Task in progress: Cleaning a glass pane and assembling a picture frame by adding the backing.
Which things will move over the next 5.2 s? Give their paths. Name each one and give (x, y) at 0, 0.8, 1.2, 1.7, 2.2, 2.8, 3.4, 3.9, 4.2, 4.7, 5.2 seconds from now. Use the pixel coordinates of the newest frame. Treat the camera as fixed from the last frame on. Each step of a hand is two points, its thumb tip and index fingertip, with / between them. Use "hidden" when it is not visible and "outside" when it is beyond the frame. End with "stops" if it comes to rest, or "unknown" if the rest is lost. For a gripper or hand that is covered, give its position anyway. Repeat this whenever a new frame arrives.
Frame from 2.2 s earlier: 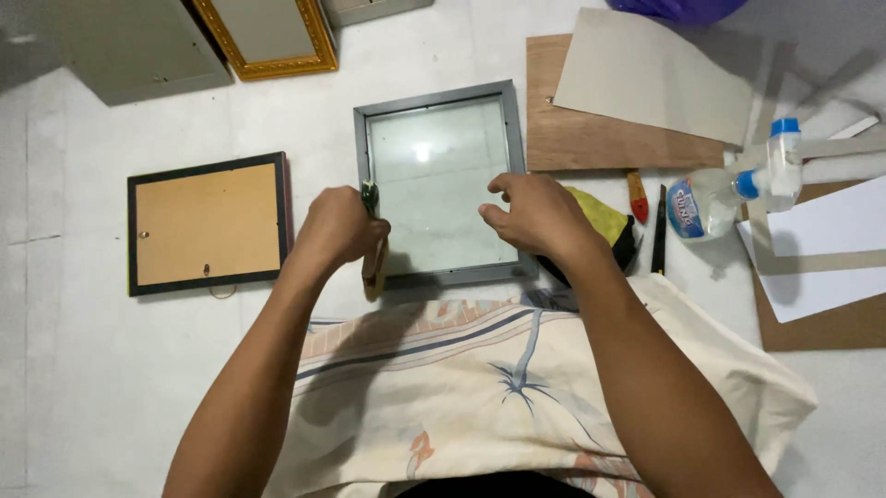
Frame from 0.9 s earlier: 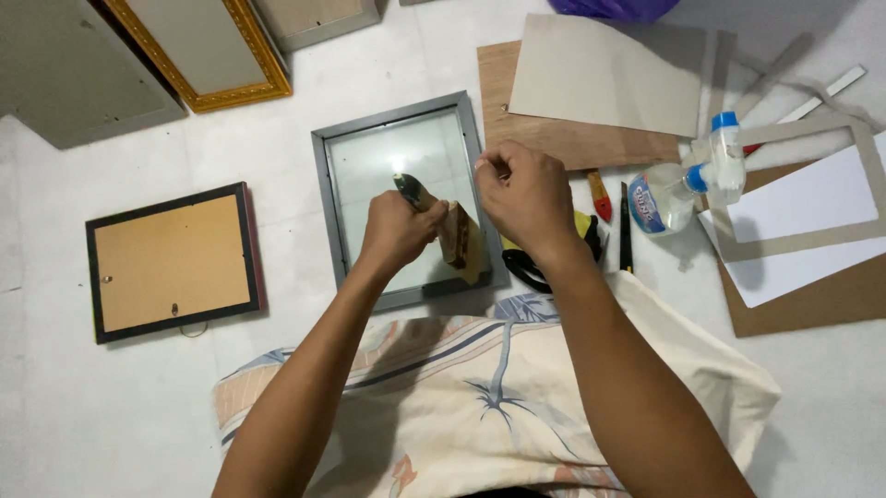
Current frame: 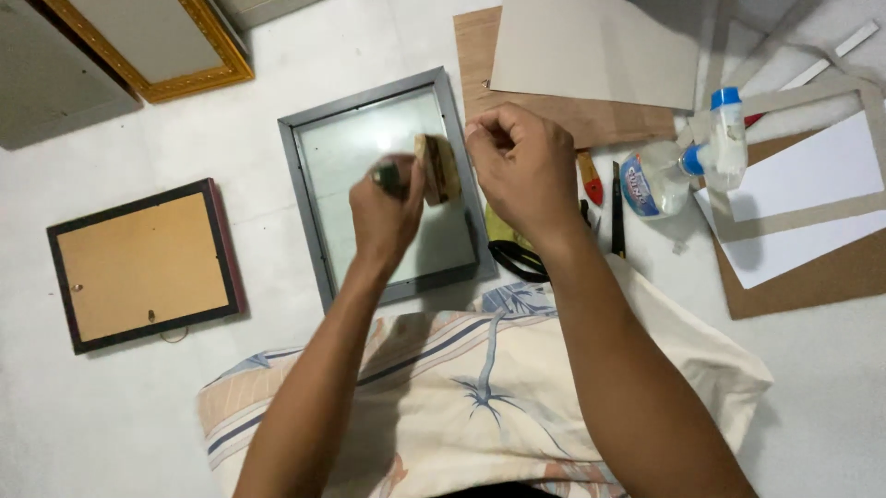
wide paintbrush with green-tipped wooden handle: (422, 172) (381, 295) (333, 290) (312, 247) (383, 112) (261, 143) (230, 174) (302, 241) (226, 92) (365, 212) (367, 129)
left hand: (420, 162)/(418, 169) (394, 277)/(392, 260) (348, 263)/(351, 258) (331, 225)/(328, 217) (405, 119)/(403, 104) (274, 143)/(269, 131) (246, 146)/(244, 153) (331, 209)/(319, 221) (269, 104)/(262, 86) (396, 196)/(384, 194) (387, 102)/(373, 114)
right hand: (475, 134)/(472, 138) (455, 157)/(451, 159) (446, 164)/(444, 161) (449, 172)/(459, 164) (450, 172)/(459, 167) (450, 174)/(456, 165) (445, 175)/(452, 166) (442, 184)/(446, 170) (435, 190)/(445, 173) (436, 189)/(441, 172) (442, 184)/(444, 168)

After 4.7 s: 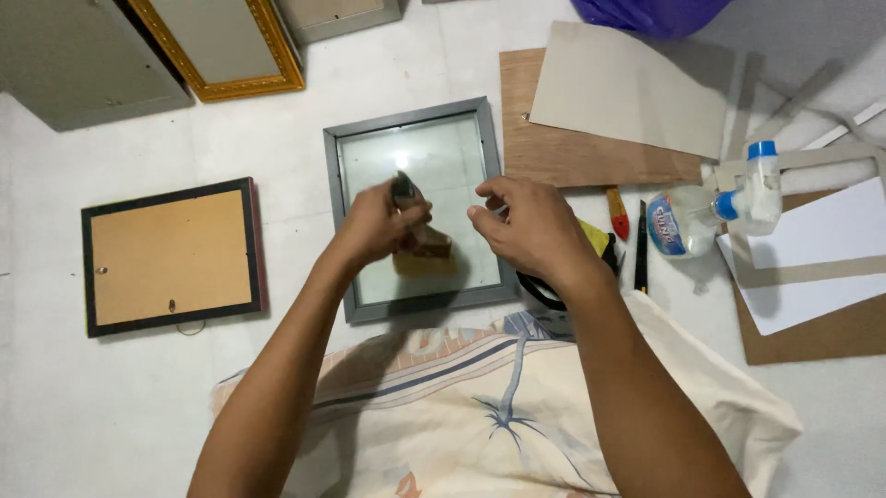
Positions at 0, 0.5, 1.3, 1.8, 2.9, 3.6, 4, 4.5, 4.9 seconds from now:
wide paintbrush with green-tipped wooden handle: (417, 231) (440, 159) (455, 70) (602, 234) (607, 236) stops
beige paper sheet: (633, 89) (633, 89) (633, 89) (633, 89) (633, 89) (649, 85) (584, 56) (425, 201) (447, 216)
left hand: (434, 217)/(421, 215) (442, 132)/(425, 141) (454, 70)/(442, 74) (577, 190)/(561, 203) (593, 151)/(560, 159) (568, 120)/(542, 106) (499, 82)/(489, 89) (457, 285)/(467, 286) (384, 246)/(384, 238)
right hand: (480, 215)/(482, 200) (487, 212)/(487, 197) (477, 208)/(481, 191) (480, 196)/(473, 192) (486, 188)/(476, 186) (497, 175)/(486, 175) (498, 172)/(492, 174) (494, 200)/(492, 176) (503, 232)/(515, 199)

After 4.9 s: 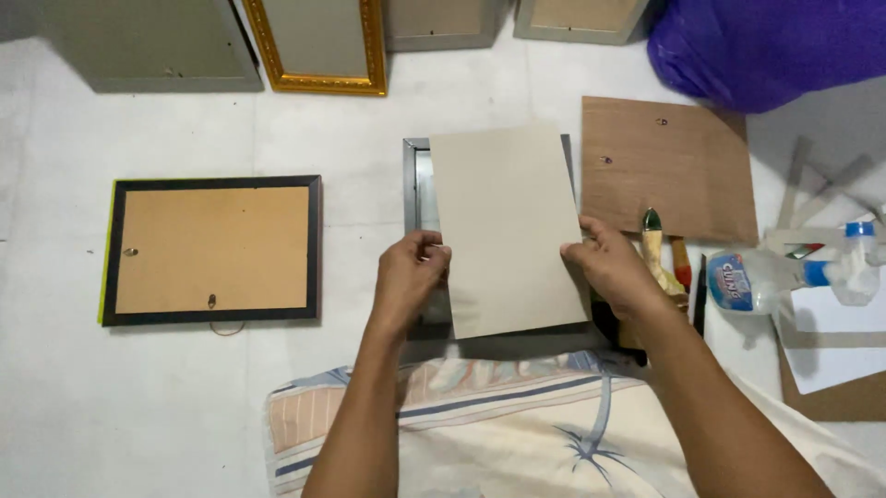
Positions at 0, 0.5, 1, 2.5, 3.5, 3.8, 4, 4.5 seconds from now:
beige paper sheet: (508, 230) (487, 239) (480, 234) (472, 239) stops
plywood backing board: (667, 167) (667, 167) (667, 167) (650, 143) (680, 75) (657, 77) (631, 91) (471, 186)
left hand: (449, 252)/(442, 244) (457, 270)/(435, 234) (468, 299)/(450, 234) (451, 241)/(421, 214) (436, 298)/(417, 224) (439, 297)/(417, 223) (441, 297)/(416, 225) (400, 217)/(394, 201)
right hand: (567, 252)/(573, 223) (540, 275)/(554, 242) (577, 272)/(592, 251) (638, 208)/(641, 216) (673, 183)/(687, 160) (665, 180)/(678, 149) (644, 191)/(651, 168) (552, 256)/(556, 248)

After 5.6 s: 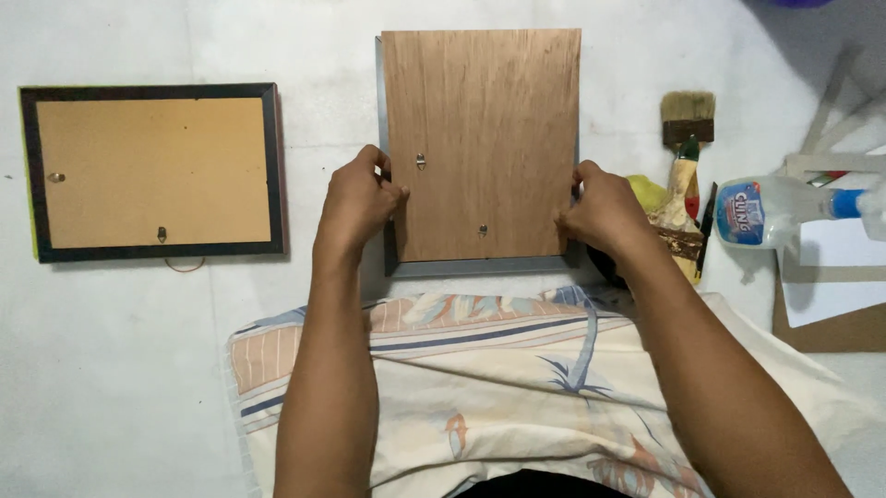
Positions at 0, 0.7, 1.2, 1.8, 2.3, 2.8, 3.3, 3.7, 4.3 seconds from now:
left hand: (394, 189)/(392, 177) (396, 192)/(391, 180) (395, 186)/(396, 180) (396, 195)/(394, 193) (405, 207)/(381, 194) (397, 195)/(390, 193) (393, 193)/(393, 182) (396, 188)/(400, 179) (408, 193)/(407, 177)
right hand: (557, 211)/(573, 198) (561, 218)/(576, 210) (558, 213)/(570, 196) (552, 216)/(572, 209) (545, 223)/(570, 197) (594, 246)/(619, 198) (402, 247)/(454, 186) (407, 243)/(459, 186) (397, 248)/(449, 181)

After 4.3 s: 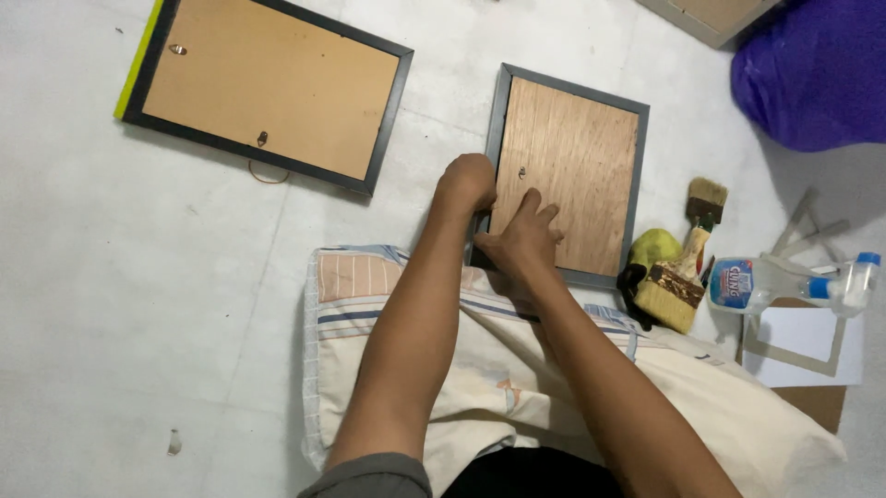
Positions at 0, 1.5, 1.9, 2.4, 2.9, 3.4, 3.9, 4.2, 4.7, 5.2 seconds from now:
right hand: (475, 236)/(534, 194) (487, 227)/(536, 184) (481, 228)/(527, 185) (484, 228)/(527, 187) (484, 232)/(527, 190) stops

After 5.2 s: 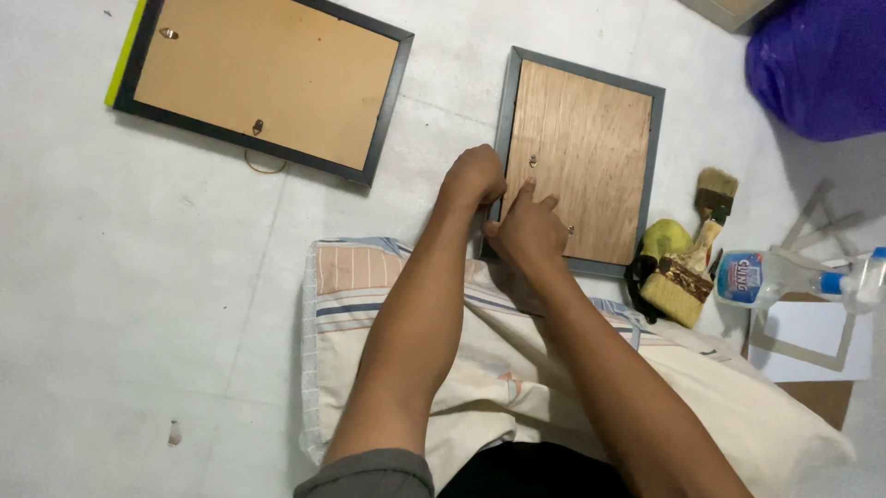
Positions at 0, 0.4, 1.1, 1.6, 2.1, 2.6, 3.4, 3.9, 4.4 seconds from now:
plywood backing board: (577, 163) (573, 171) (561, 177) (561, 173) (559, 177) (546, 184) (534, 176) stops
gray picture frame with glass pane: (577, 165) (573, 171) (560, 179) (561, 173) (558, 178) (546, 185) (534, 177) stops
left hand: (490, 188)/(484, 177) (492, 169)/(483, 154) (502, 172)/(494, 149) (503, 174)/(493, 156) (492, 181)/(485, 138) (480, 171)/(470, 143) (481, 175)/(447, 137) (481, 182)/(448, 134) (526, 224)/(529, 172)
right hand: (493, 226)/(534, 184) (619, 232)/(618, 215) (616, 231)/(627, 218) (610, 217)/(620, 209) (601, 221)/(609, 219) (602, 232)/(602, 227) (607, 241)/(588, 220) (599, 240)/(595, 243) (599, 244)/(586, 243)

